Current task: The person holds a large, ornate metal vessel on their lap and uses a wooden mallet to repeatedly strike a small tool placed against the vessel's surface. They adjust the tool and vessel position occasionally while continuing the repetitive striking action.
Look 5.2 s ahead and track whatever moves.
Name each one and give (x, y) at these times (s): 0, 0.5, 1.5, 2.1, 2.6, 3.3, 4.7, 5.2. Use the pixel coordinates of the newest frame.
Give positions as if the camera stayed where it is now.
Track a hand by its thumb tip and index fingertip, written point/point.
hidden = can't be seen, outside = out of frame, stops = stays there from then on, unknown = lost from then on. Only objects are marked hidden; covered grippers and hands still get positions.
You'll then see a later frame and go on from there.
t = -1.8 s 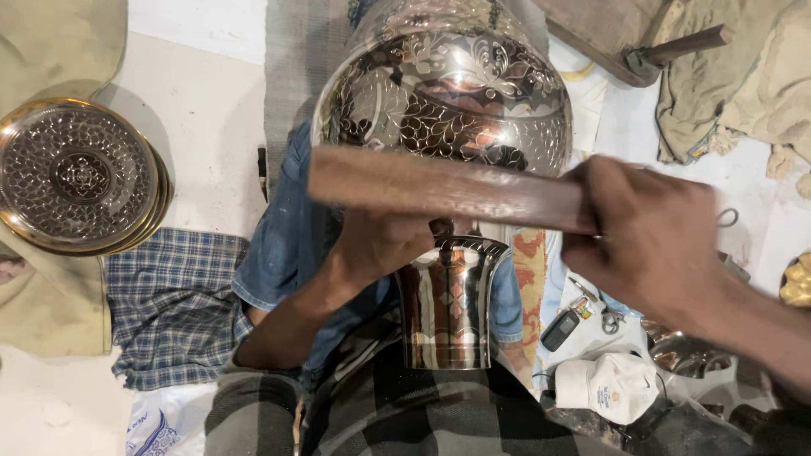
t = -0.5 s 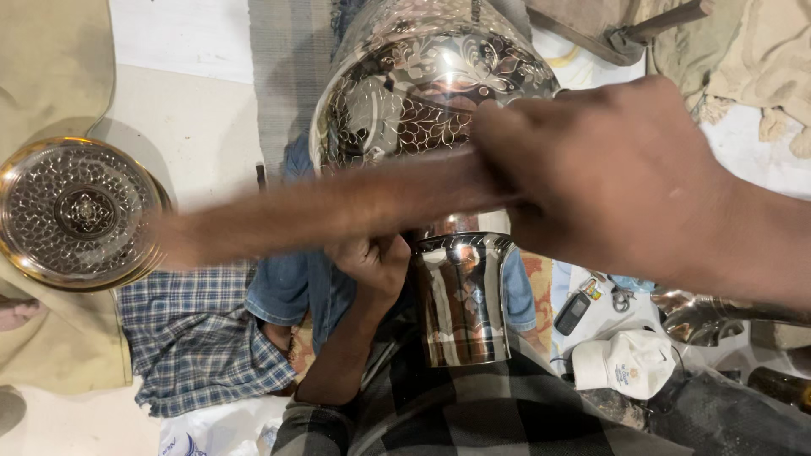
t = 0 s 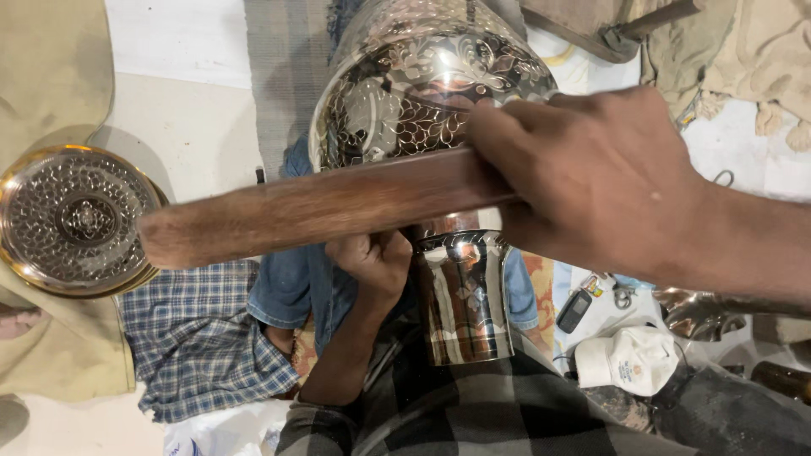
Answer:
wooden mallet stick: (405, 190) (427, 178) (383, 183) (437, 195) (454, 209) (477, 189) (429, 205) (393, 211)
left hand: (388, 223)/(384, 229) (395, 223)/(403, 205) (385, 239)/(362, 208) (389, 235)/(391, 234) (417, 252)/(405, 211) (397, 223)/(394, 226) (397, 236)/(391, 245) (397, 232)/(389, 249)
right hand: (521, 169)/(524, 158) (559, 191)/(558, 174) (490, 161)/(498, 150) (462, 176)/(470, 161) (539, 193)/(550, 172) (558, 184)/(553, 155) (454, 189)/(454, 172) (463, 173)/(464, 177)

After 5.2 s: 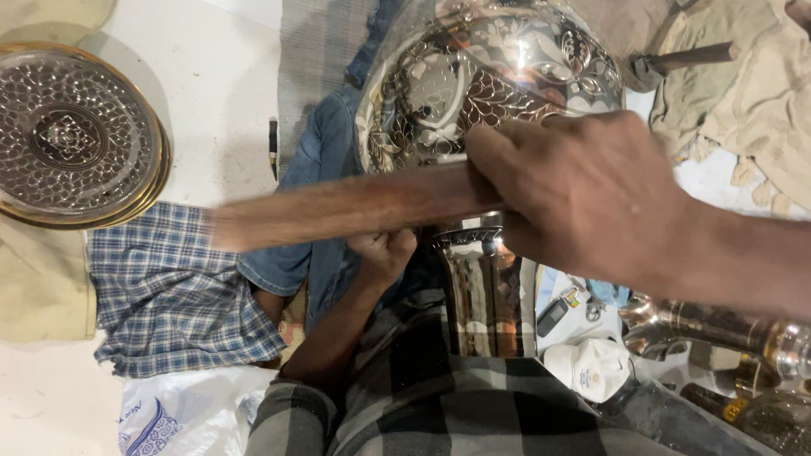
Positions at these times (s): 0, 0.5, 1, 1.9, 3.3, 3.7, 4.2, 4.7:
large engraved metal vase: (489, 120) (489, 120) (495, 141) (520, 148) (520, 151) (532, 142) (511, 150) (508, 144)
wooden mallet stick: (431, 194) (404, 161) (607, 376) (573, 371) (536, 368) (515, 377) (523, 372) (572, 392)
small metal chisel: hidden hidden hidden (436, 391) (386, 368) (410, 414) (435, 247) (527, 207)
left hand: (405, 214)/(392, 230) (375, 196)/(362, 187) (442, 404)/(457, 370) (440, 394)/(457, 361) (401, 373)/(412, 341) (427, 407)/(436, 381) (448, 263)/(451, 240) (507, 196)/(558, 196)
right hand: (513, 169)/(513, 173) (529, 204)/(545, 206) (574, 403)/(571, 346) (538, 385)/(563, 341) (498, 381)/(536, 339) (490, 402)/(520, 351) (494, 390)/(510, 323) (484, 307)/(500, 309)

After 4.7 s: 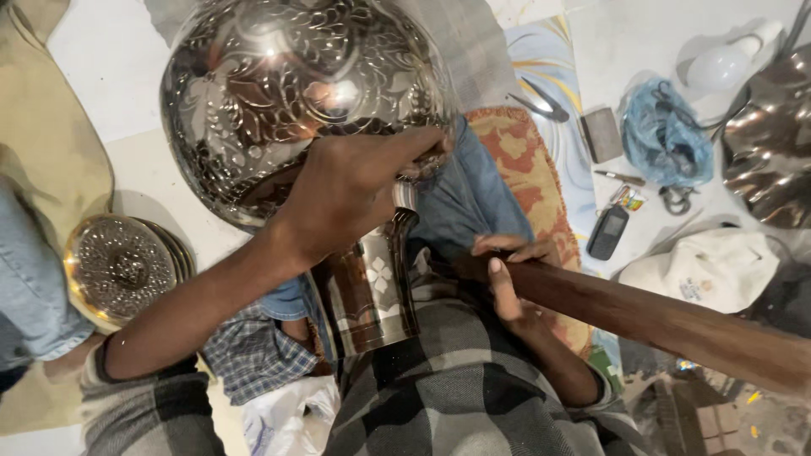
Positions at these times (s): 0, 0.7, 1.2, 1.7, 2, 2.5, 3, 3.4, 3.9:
wooden mallet stick: (634, 319) (487, 182) (448, 154) (451, 171) (473, 176) (462, 179) (523, 138) (447, 171) (462, 174)
small metal chisel: (418, 158) (401, 174) hidden hidden hidden (352, 164) (396, 175) hidden hidden
left hand: (395, 157)/(441, 129) (367, 164)/(404, 158) (353, 172)/(390, 159) (364, 168)/(413, 160) (354, 171)/(406, 163) (339, 165)/(366, 147) (353, 175)/(390, 157) (355, 193)/(380, 169) (381, 169)/(405, 169)
right hand: (493, 258)/(516, 253) (505, 233)/(519, 211) (507, 211)/(518, 177) (483, 232)/(495, 211) (496, 218)/(513, 201) (456, 232)/(472, 220) (505, 186)/(513, 169) (519, 209)/(525, 163) (501, 211)/(512, 179)

